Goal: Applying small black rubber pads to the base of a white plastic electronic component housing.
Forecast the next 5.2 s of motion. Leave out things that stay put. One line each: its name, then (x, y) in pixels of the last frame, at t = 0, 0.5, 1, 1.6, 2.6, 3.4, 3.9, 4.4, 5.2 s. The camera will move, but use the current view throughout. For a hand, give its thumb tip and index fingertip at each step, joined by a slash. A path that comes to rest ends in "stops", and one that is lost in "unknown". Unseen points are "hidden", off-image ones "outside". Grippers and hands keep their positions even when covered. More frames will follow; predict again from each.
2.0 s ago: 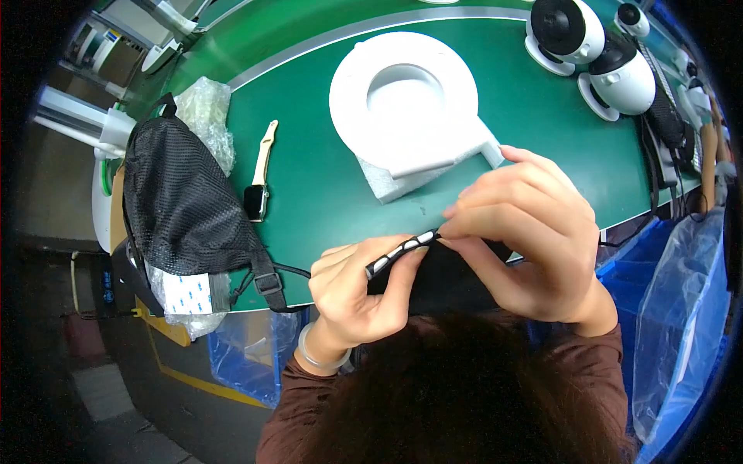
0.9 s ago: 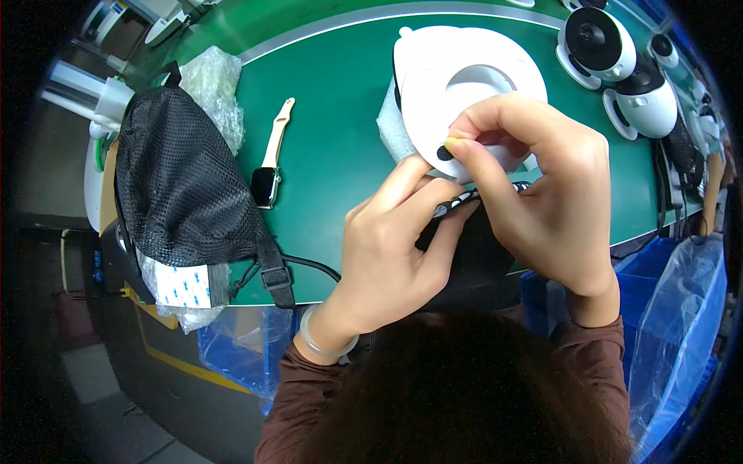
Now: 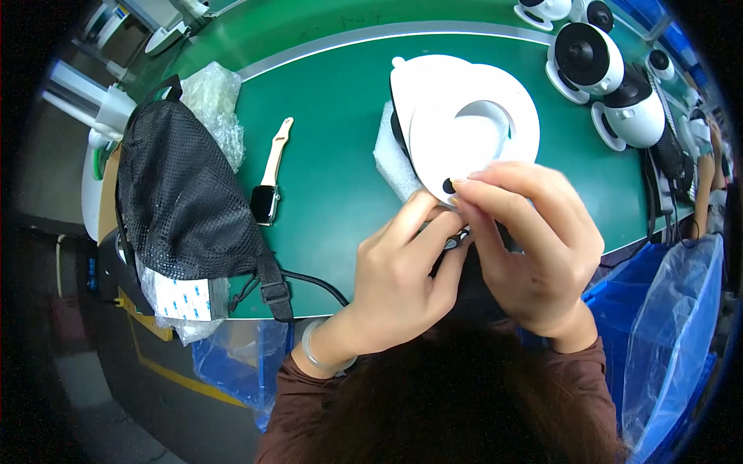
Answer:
white round device housing with ring base: (462, 128) (466, 129) (463, 130) (457, 134) (451, 127) (452, 129) (444, 135) stops
black sheet of adhesive rubber pads: (470, 267) (470, 263) (464, 264) (477, 269) (474, 252) (470, 265) (444, 301) (456, 296) (453, 272)
small round black rubber pad: (449, 186) (450, 187) (444, 188) hidden (441, 194) (418, 189) stops
left hand: (461, 239)/(467, 215) (451, 242)/(461, 213) (449, 242)/(463, 208) (445, 245)/(464, 220) (446, 235)/(456, 210) (425, 252)/(433, 233) (399, 299)/(401, 281) (430, 287)/(431, 271) (418, 258)/(421, 240)
right hand: (477, 200)/(480, 184) (466, 201)/(476, 190) (463, 196)/(471, 187) (476, 226)/(484, 220) (467, 189)/(471, 183) (521, 166)/(547, 154) (471, 296)/(476, 263) (489, 285)/(500, 268) (534, 190)/(538, 181)

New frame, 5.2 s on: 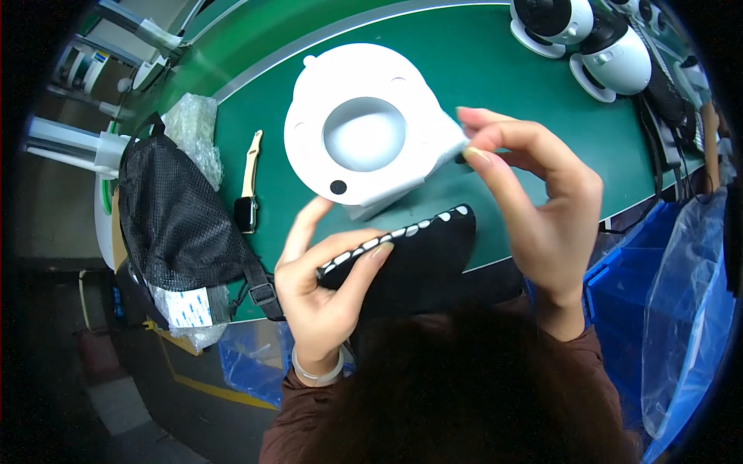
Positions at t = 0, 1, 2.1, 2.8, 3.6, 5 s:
black sheet of adhesive rubber pads: (412, 261) (406, 248) (398, 279) (392, 249) (398, 244) (382, 270)
small round black rubber pad: (461, 158) (417, 158) stops
small round black rubber pad: hidden hidden hidden (412, 93) (396, 97) (394, 90)
left hand: (375, 251)/(372, 232) (374, 231)/(373, 211) (374, 268)/(367, 250) (359, 238)/(355, 218) (368, 234)/(363, 214) (342, 263)/(334, 245)
right hand: (478, 161)/(481, 149) (430, 155)/(444, 148) (443, 252)/(436, 240) (429, 88)/(434, 77) (397, 96)/(421, 87) (447, 232)/(444, 222)

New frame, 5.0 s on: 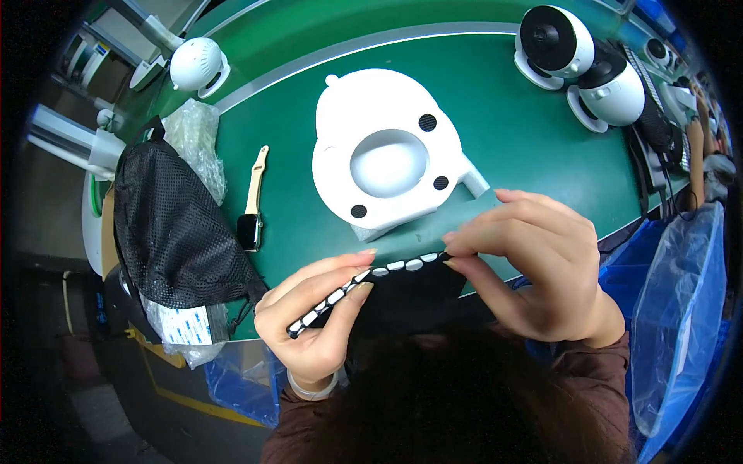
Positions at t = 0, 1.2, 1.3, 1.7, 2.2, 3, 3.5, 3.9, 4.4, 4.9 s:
white round device housing with ring base: (387, 148) (333, 161) (327, 164) (300, 174) (270, 186) (183, 125) (204, 39) (254, 13) outside outside
white round device housing with ring base: (199, 66) (199, 66) (199, 66) (199, 66) (199, 66) (199, 66) (199, 66) (199, 66) outside outside
black sheet of adhesive rubber pads: (406, 292) (397, 283) (398, 283) (398, 287) (403, 279) (387, 281) (389, 299) (395, 301) (392, 293) (386, 288)
small round black rubber pad: (445, 255) (351, 152) (353, 152) (353, 149) (361, 149) (375, 48) hidden hidden hidden hidden
left hand: (362, 285)/(358, 268) (372, 268)/(367, 253) (374, 268)/(370, 253) (380, 274)/(373, 257) (380, 270)/(375, 258) (362, 274)/(358, 258) (371, 300)/(369, 284) (373, 302)/(370, 286) (366, 292)/(363, 277) (361, 274)/(356, 263)
right hand: (467, 258)/(469, 249) (369, 139)/(375, 126) (372, 139)/(377, 126) (375, 136)/(379, 125) (375, 138)/(383, 126) (356, 40)/(366, 50) (268, 47)/(264, 44) (339, 38)/(313, 44) (382, 19)/(390, 3) (443, 7)/outside

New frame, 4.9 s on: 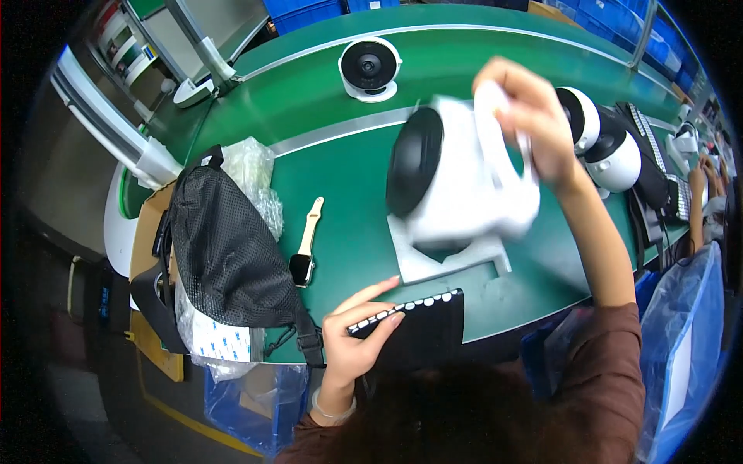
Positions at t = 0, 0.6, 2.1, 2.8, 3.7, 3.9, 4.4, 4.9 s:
white round device housing with ring base: (461, 169) (453, 227) (453, 227) (458, 220) (450, 219) (448, 217) (454, 218) (454, 218)
black sheet of adhesive rubber pads: (418, 327) (430, 330) (469, 339) (455, 316) (448, 315) (448, 320) (449, 329) (454, 327)
small round black rubber pad: hidden hidden hidden (439, 247) (429, 250) (423, 249) (416, 251) (416, 251)
left hand: (398, 315)/(395, 306) (404, 323)/(405, 310) (435, 323)/(432, 319) (421, 302)/(421, 297) (426, 299)/(425, 288) (417, 303)/(417, 294) (414, 317)/(420, 303) (417, 314)/(422, 303)
right hand: (491, 121)/(476, 102) (460, 258)/(463, 204) (476, 318)/(476, 312) (463, 248)/(462, 241) (446, 248)/(452, 245) (449, 242)/(455, 242) (459, 316)/(460, 298) (467, 308)/(474, 297)

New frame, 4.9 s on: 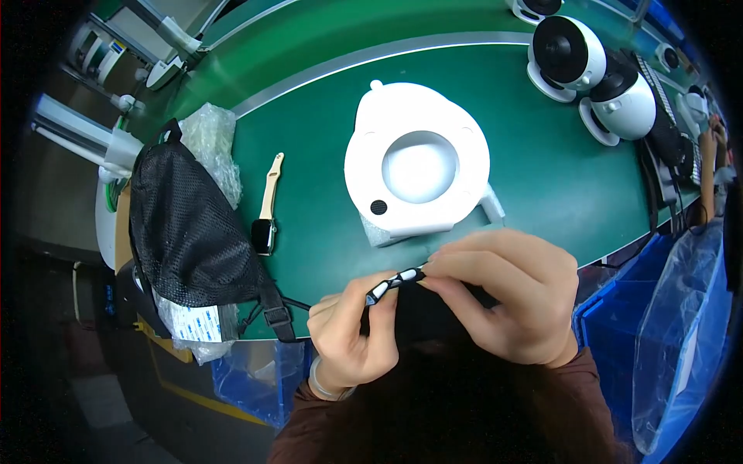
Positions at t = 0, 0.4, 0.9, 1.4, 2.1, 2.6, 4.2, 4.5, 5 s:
black sheet of adhesive rubber pads: (427, 302) (425, 297) (429, 279) (439, 284) (416, 314) (415, 309) (416, 293) (408, 310) (410, 281)
small round black rubber pad: hidden hidden hidden hidden hidden (428, 283) (464, 130) stops
small round black rubber pad: hidden hidden hidden hidden hidden hidden hidden (430, 283) (439, 297)
left hand: (385, 284)/(389, 270) (374, 277)/(374, 266) (372, 276)/(377, 256) (387, 282)/(392, 263) (400, 301)/(395, 278) (400, 292)/(394, 281) (376, 297)/(369, 282) (383, 305)/(379, 292) (380, 273)/(375, 260)
right hand: (444, 277)/(450, 266) (439, 278)/(443, 267) (483, 195)/(486, 188) (473, 192)/(483, 193) (445, 307)/(442, 278) (453, 287)/(448, 287) (501, 215)/(503, 176) (453, 284)/(448, 268) (464, 282)/(469, 275)

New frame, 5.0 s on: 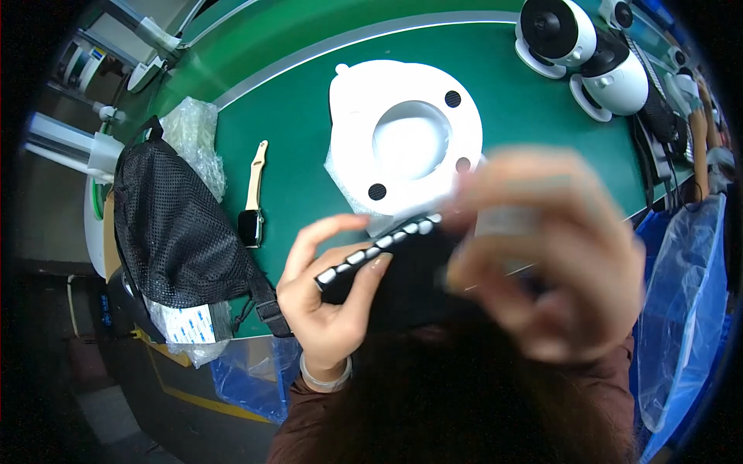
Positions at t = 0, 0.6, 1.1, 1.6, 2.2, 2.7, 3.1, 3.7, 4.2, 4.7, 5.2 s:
white round device housing with ring base: (405, 136) (387, 133) (373, 135) (367, 138) (347, 129) outside outside outside stops
black sheet of adhesive rubber pads: (406, 264) (439, 268) (435, 268) (432, 267) (428, 269) (424, 276) (420, 283) (425, 279) stops
small round black rubber pad: (442, 278) (367, 124) (371, 121) (368, 121) hidden hidden hidden hidden hidden hidden hidden
left hand: (375, 259)/(368, 245) (398, 271)/(401, 252) (400, 270)/(399, 252) (400, 266)/(397, 251) (394, 269)/(389, 253) (396, 285)/(393, 272) (399, 285)/(395, 271) (401, 278)/(400, 265) (409, 280)/(411, 262) (413, 291)/(415, 273) (416, 295)/(418, 272)
right hand: (468, 260)/(474, 251) (385, 105)/(393, 95) (382, 108)/(393, 103) (374, 104)/(388, 94) (360, 134)/(390, 126) outside (390, 7)/(367, 13) (297, 129)/(268, 121) (286, 226)/(254, 217) (254, 135)/(201, 123) (264, 136)/(222, 115)

